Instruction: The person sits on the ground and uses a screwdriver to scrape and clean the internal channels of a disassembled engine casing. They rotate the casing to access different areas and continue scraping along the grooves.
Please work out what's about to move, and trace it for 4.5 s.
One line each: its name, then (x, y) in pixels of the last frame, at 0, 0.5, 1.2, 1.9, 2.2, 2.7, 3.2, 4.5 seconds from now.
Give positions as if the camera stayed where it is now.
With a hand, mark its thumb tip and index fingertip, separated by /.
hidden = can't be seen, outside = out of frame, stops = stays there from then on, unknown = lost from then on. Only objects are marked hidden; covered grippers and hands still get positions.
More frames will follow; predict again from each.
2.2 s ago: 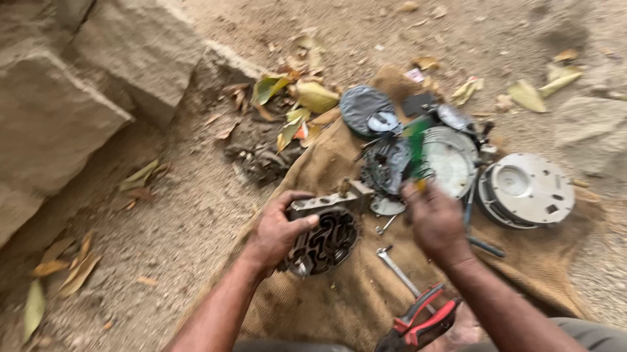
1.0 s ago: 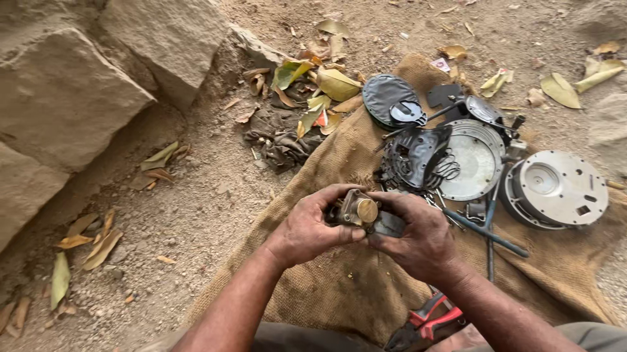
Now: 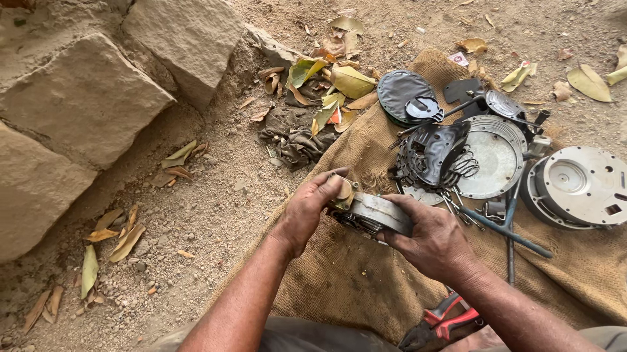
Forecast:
round metal engine casing with channels: (372, 212) (362, 213) (358, 224) (367, 220) (368, 218) (372, 217) (374, 218) (363, 225)
left hand: (338, 178)/(348, 172) (309, 169)/(335, 178) (330, 180)/(329, 170) (355, 206)/(332, 165) (354, 201)/(329, 160) (342, 188)/(328, 162) (337, 185)/(331, 165) (351, 194)/(330, 170)
right hand: (382, 236)/(384, 197) (380, 232)/(386, 215) (369, 255)/(383, 225) (380, 239)/(399, 219) (381, 231)/(397, 218) (392, 224)/(402, 208) (397, 221)/(403, 207) (371, 256)/(389, 238)

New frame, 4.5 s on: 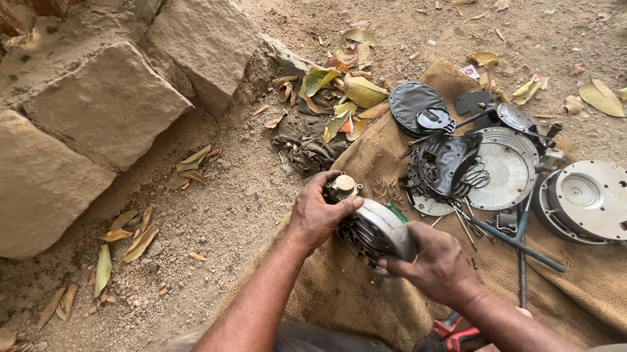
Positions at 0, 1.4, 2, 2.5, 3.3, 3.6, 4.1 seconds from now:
left hand: (362, 200)/(341, 176) (330, 176)/(331, 188) (341, 196)/(338, 179) (344, 196)/(340, 176) (342, 205)/(341, 172) (343, 204)/(341, 171) (339, 204)/(333, 165)
right hand: (381, 261)/(398, 244) (373, 278)/(390, 244) (374, 271)/(393, 229) (373, 271)/(391, 224) (371, 271)/(389, 222) (372, 273)/(389, 222) (378, 263)/(393, 222)

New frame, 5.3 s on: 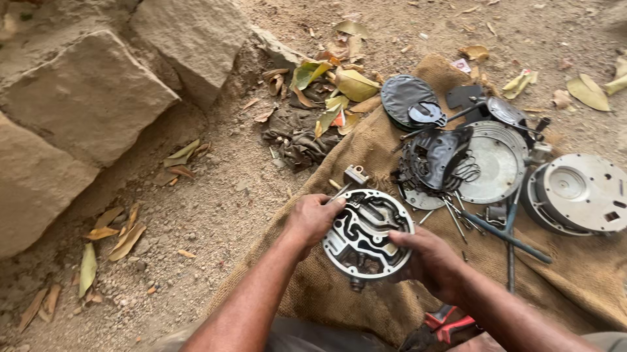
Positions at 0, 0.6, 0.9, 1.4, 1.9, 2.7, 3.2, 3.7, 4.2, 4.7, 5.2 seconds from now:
round metal engine casing with channels: (367, 233) (356, 236) (354, 236) (343, 212) (339, 215) (344, 237) stops
green-handled screwdriver: (403, 224) (403, 224) (403, 224) (403, 224) (403, 224) (411, 221) (416, 219) (412, 225) (411, 219) (406, 230) (399, 219)
left hand: (339, 202)/(340, 211) (343, 200)/(336, 194) (351, 203)/(338, 194) (338, 193)/(324, 181) (332, 191)/(322, 179) (320, 209)/(317, 208) (318, 212)/(315, 206) (320, 217)/(316, 204) (315, 228)/(311, 202) (342, 258)/(311, 197) (341, 254)/(312, 192)
right hand: (389, 233)/(386, 234) (375, 253)/(373, 246) (375, 256)/(373, 241) (385, 269)/(384, 238) (394, 256)/(388, 241) (416, 234)/(424, 232) (392, 217)/(395, 214) (387, 224)/(384, 215) (387, 218)/(381, 215) (378, 228)/(372, 220) (379, 216)/(374, 213)

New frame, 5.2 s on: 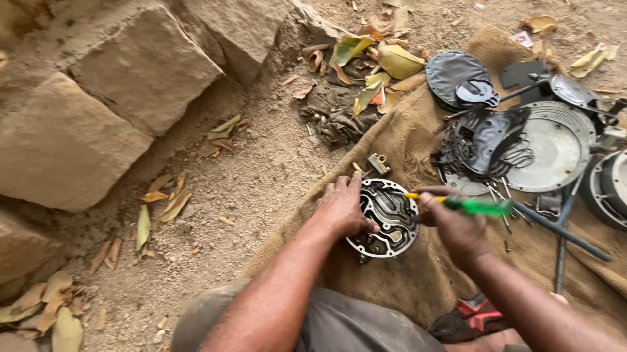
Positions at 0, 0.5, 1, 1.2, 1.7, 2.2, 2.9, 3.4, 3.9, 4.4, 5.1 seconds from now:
round metal engine casing with channels: (382, 217) (384, 219) (383, 219) (383, 218) (391, 214) (394, 217) (385, 227) (381, 226) (381, 228) (383, 230) (378, 227)
green-handled screwdriver: (449, 201) (438, 207) (451, 194) (444, 195) (464, 215) (476, 223) (467, 242) (459, 231) (461, 204) (461, 206) (416, 218)
left hand: (381, 233)/(355, 170) (382, 235)/(357, 174) (382, 235)/(357, 174) (383, 233)/(356, 173) (378, 185)/(356, 165) (370, 189)/(362, 177) (374, 207)/(355, 188) (371, 204)/(351, 188) (380, 215)/(353, 198) (380, 216)/(350, 197) (378, 213)/(355, 202)
right hand: (425, 198)/(418, 194) (412, 203)/(405, 200) (422, 195)/(425, 196) (418, 197)/(420, 201) (436, 216)/(439, 216) (447, 222)/(448, 219) (438, 236)/(442, 235) (432, 229)/(434, 237) (433, 208)/(438, 218) (429, 215)/(430, 214) (407, 230)/(412, 232)

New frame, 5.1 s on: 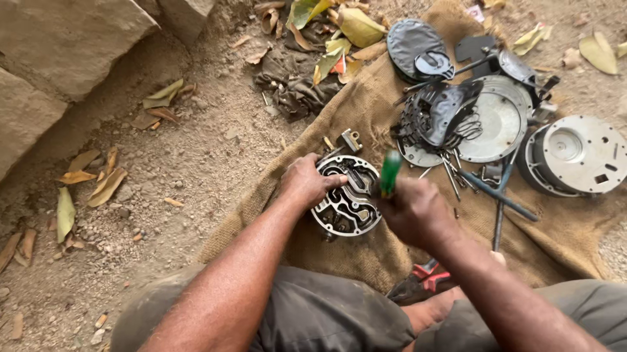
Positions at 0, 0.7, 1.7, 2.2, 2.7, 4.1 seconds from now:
green-handled screwdriver: (387, 184) (411, 203) (408, 203) (412, 189) (394, 231) (419, 200)
right hand: (378, 196)/(382, 199) (382, 202)/(380, 198) (382, 195)/(382, 190) (383, 190)/(378, 185) (381, 219)/(375, 213) (382, 186)/(376, 181)

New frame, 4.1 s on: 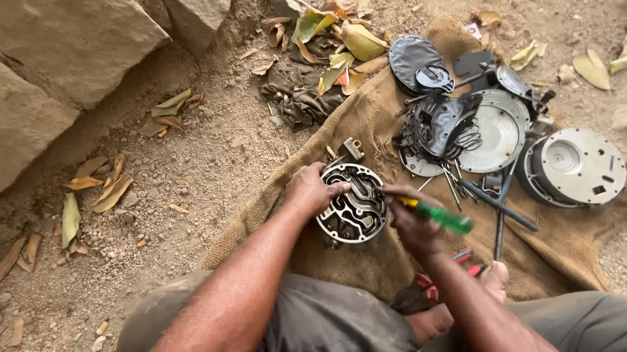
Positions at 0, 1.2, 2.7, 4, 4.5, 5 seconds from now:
green-handled screwdriver: (423, 208) (418, 187) (425, 187) (399, 168) (411, 175) (395, 159)
right hand: (386, 194)/(381, 189) (380, 182)/(382, 177) (381, 188)/(376, 185) (373, 189)/(370, 184) (380, 185)/(379, 185) (376, 176)/(376, 173)

